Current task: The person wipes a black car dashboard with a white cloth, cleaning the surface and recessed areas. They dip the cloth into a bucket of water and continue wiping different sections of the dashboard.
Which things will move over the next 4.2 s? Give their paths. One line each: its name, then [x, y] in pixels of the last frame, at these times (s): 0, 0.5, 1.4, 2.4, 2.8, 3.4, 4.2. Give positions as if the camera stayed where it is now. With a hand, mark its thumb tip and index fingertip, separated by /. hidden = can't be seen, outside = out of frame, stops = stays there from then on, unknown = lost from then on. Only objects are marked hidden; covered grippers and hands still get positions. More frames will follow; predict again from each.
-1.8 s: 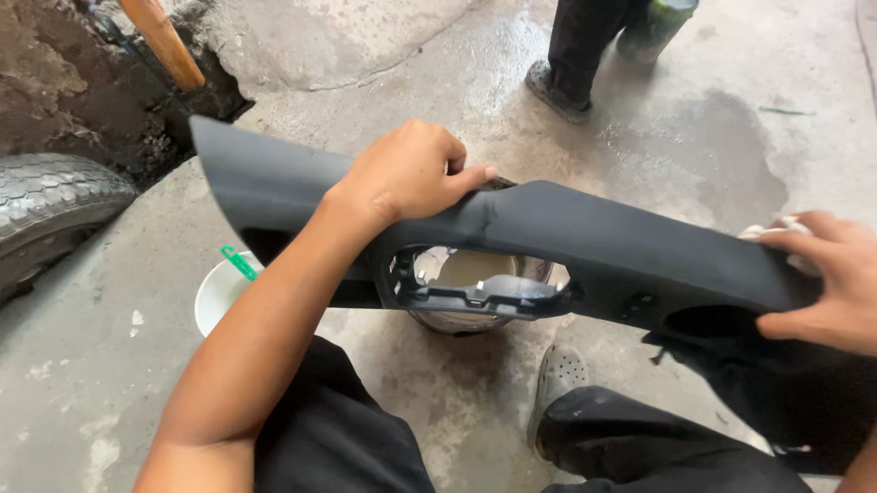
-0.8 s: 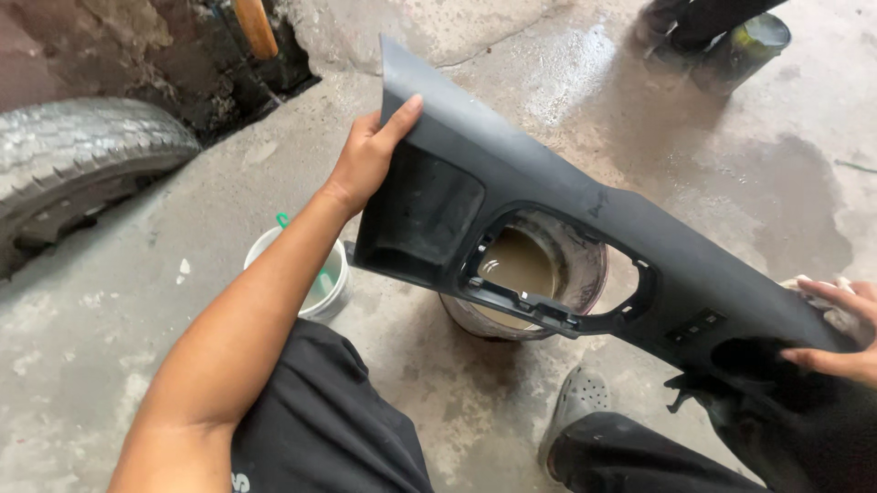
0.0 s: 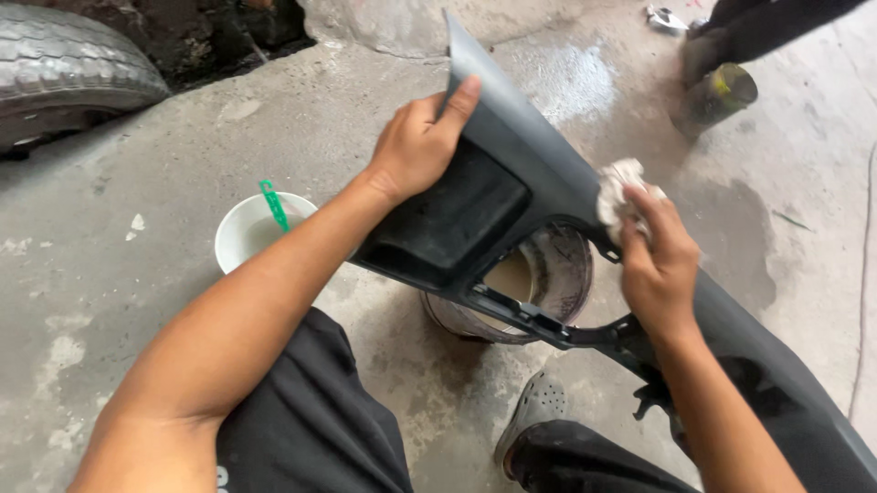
black car console panel: [623, 290] [627, 278] [644, 306] [658, 300] [654, 294] [638, 279] [637, 282]
white cloth: [625, 196] [537, 149] [467, 206] [450, 225] [407, 295] [440, 309] [439, 214]
left hand: [471, 82]/[472, 109] [450, 98]/[463, 118] [483, 113]/[475, 145] [464, 127]/[455, 152] [453, 126]/[452, 152] [441, 145]/[438, 166] [418, 144]/[445, 164]
right hand: [632, 218]/[626, 181] [543, 167]/[535, 143] [447, 257]/[443, 241] [443, 234]/[450, 208] [407, 323]/[403, 304] [435, 337]/[455, 291] [426, 236]/[441, 212]

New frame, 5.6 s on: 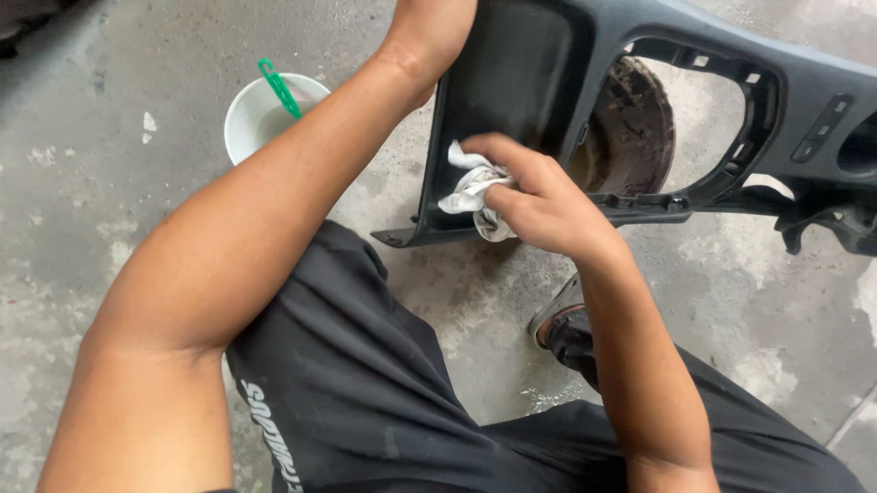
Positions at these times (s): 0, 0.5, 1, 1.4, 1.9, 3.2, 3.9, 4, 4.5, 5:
black car console panel: [778, 116] [801, 132] [765, 98] [781, 101] [782, 101] [796, 81] [806, 84] [806, 85] [811, 97] [813, 97]
white cloth: [480, 192] [440, 192] [447, 185] [504, 162] [521, 93] [533, 53] [548, 94] [548, 78] [547, 67] [538, 54]
left hand: outside outside outside outside outside/[475, 4] outside/[482, 19] outside/[492, 43] outside/[488, 34] outside/[492, 32] outside/[487, 15]
right hand: [485, 196]/[463, 162] [470, 200]/[451, 179] [459, 196]/[448, 163] [534, 169]/[526, 141] [494, 157]/[489, 92] [515, 90]/[536, 37] [532, 123]/[561, 83] [528, 105]/[552, 62] [517, 113]/[556, 91] [495, 86]/[568, 42]

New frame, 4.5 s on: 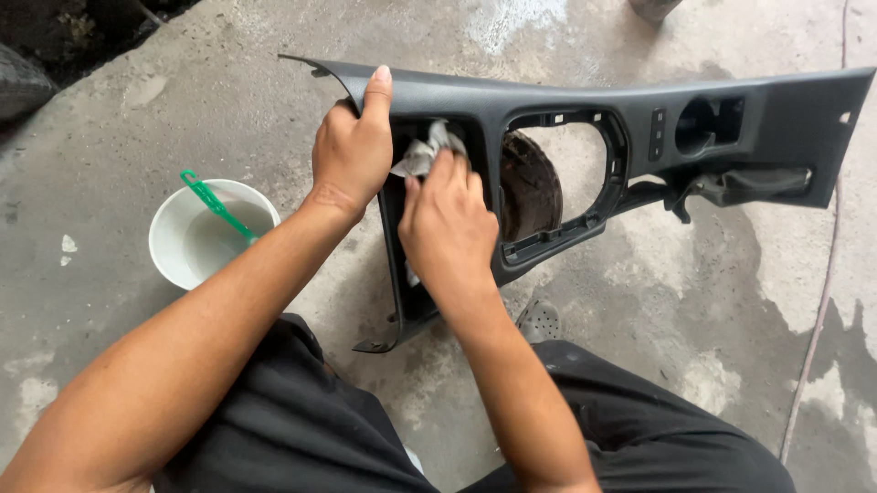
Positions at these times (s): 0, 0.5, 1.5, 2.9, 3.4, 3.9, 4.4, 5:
black car console panel: [628, 148] [629, 148] [645, 163] [609, 146] [592, 133] [590, 138] [556, 124] [529, 93]
white cloth: [429, 151] [418, 142] [430, 206] [406, 219] [413, 240] [389, 229] [437, 270] [509, 274]
left hand: [378, 75]/[382, 129] [380, 67]/[374, 117] [391, 77]/[379, 103] [342, 65]/[344, 109] [335, 72]/[340, 124] [326, 75]/[335, 122] [334, 189]/[355, 236] [420, 234]/[362, 227]
right hand: [413, 190]/[442, 168] [388, 172]/[440, 131] [401, 231]/[449, 195] [379, 251]/[378, 219] [406, 277]/[391, 247] [387, 236]/[391, 214] [439, 307]/[425, 279] [531, 312]/[497, 299]

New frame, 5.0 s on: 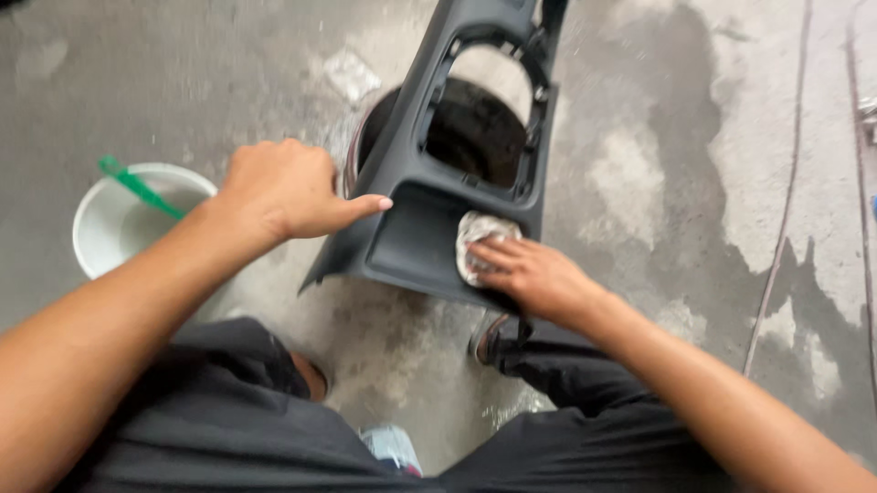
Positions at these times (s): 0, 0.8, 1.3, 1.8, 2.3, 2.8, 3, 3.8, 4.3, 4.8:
black car console panel: [496, 34] [370, 95] [352, 103] [350, 99] [341, 101] [336, 103] [337, 101] [319, 108] [273, 126] [270, 122]
white cloth: [484, 244] [539, 204] [504, 229] [531, 180] [524, 164] [524, 155] [536, 156] [526, 161] [484, 133] [485, 138]
left hand: [382, 209]/[314, 205] [454, 233]/[403, 211] [453, 252]/[403, 215] [453, 254]/[405, 216] [453, 249]/[406, 211] [452, 253]/[406, 215] [451, 255]/[406, 216] [432, 260]/[386, 221] [405, 261]/[363, 223] [401, 260]/[369, 220]
right hand: [509, 283]/[473, 272] [551, 242]/[543, 228] [490, 259]/[489, 248] [524, 182]/[536, 173] [516, 162]/[524, 146] [513, 170]/[520, 146] [515, 173]/[542, 153] [493, 173]/[538, 160] [469, 162]/[478, 131] [472, 164]/[489, 128]

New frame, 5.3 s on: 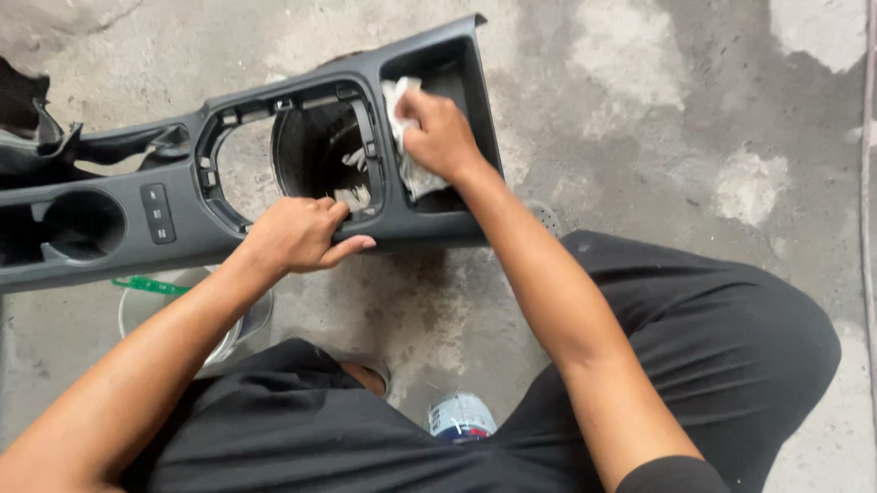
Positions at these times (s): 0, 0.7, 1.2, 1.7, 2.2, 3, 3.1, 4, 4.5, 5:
white cloth: [404, 120] [414, 122] [434, 113] [428, 113] [428, 103] [414, 110] [410, 109] [423, 124] [417, 113] [405, 143]
left hand: [371, 242]/[329, 223] [376, 245]/[333, 221] [377, 245]/[333, 220] [376, 247]/[331, 224] [374, 247]/[329, 223] [370, 248]/[330, 218] [368, 248]/[330, 218] [362, 128]/[335, 93] [369, 50]/[369, 28] [366, 39]/[367, 36]
right hand: [414, 121]/[406, 108] [416, 129]/[407, 112] [456, 101]/[447, 91] [404, 132]/[404, 89] [409, 116]/[426, 69] [397, 128]/[397, 103] [398, 138]/[397, 117] [410, 174]/[402, 116] [400, 159]/[397, 117] [383, 152]/[379, 129]

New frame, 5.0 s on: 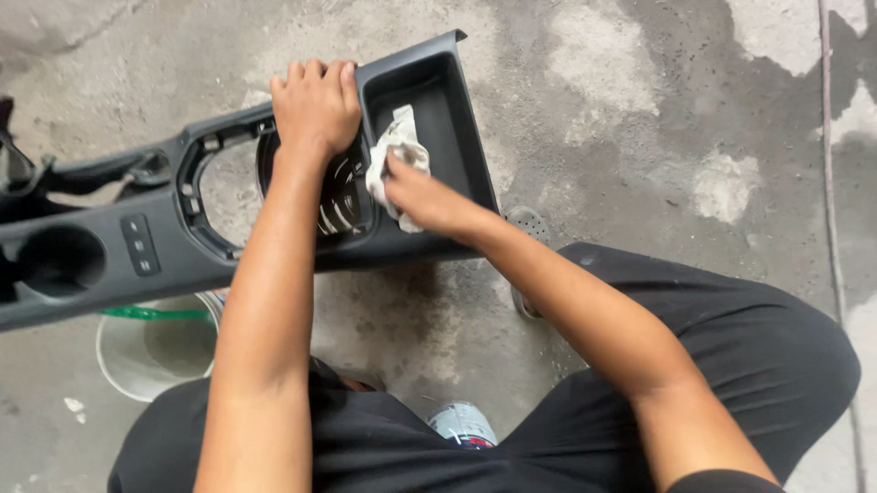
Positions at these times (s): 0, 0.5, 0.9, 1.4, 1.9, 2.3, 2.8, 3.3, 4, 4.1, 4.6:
black car console panel: [175, 211] [189, 209] [197, 211] [214, 208] [220, 207] [227, 202] [223, 205] [183, 213] stops
white cloth: [395, 162] [403, 181] [394, 146] [445, 191] [441, 48] [453, 124] [495, 167] [395, 77] [412, 78] [419, 74] [422, 74]
left hand: [352, 62]/[352, 58] [359, 52]/[359, 52] [356, 42]/[352, 47] [391, 47]/[358, 51] [388, 44]/[359, 45] [388, 41]/[358, 42] [384, 42]/[356, 45] [352, 40]/[349, 43] stops
right hand: [373, 171]/[367, 148] [380, 199]/[385, 166] [375, 161]/[377, 149] [447, 234]/[468, 218] [470, 91]/[469, 78] [486, 139]/[473, 130] [499, 118]/[485, 130] [359, 69]/[368, 49] [372, 121]/[418, 86] [395, 121]/[440, 84] [439, 116]/[449, 77]

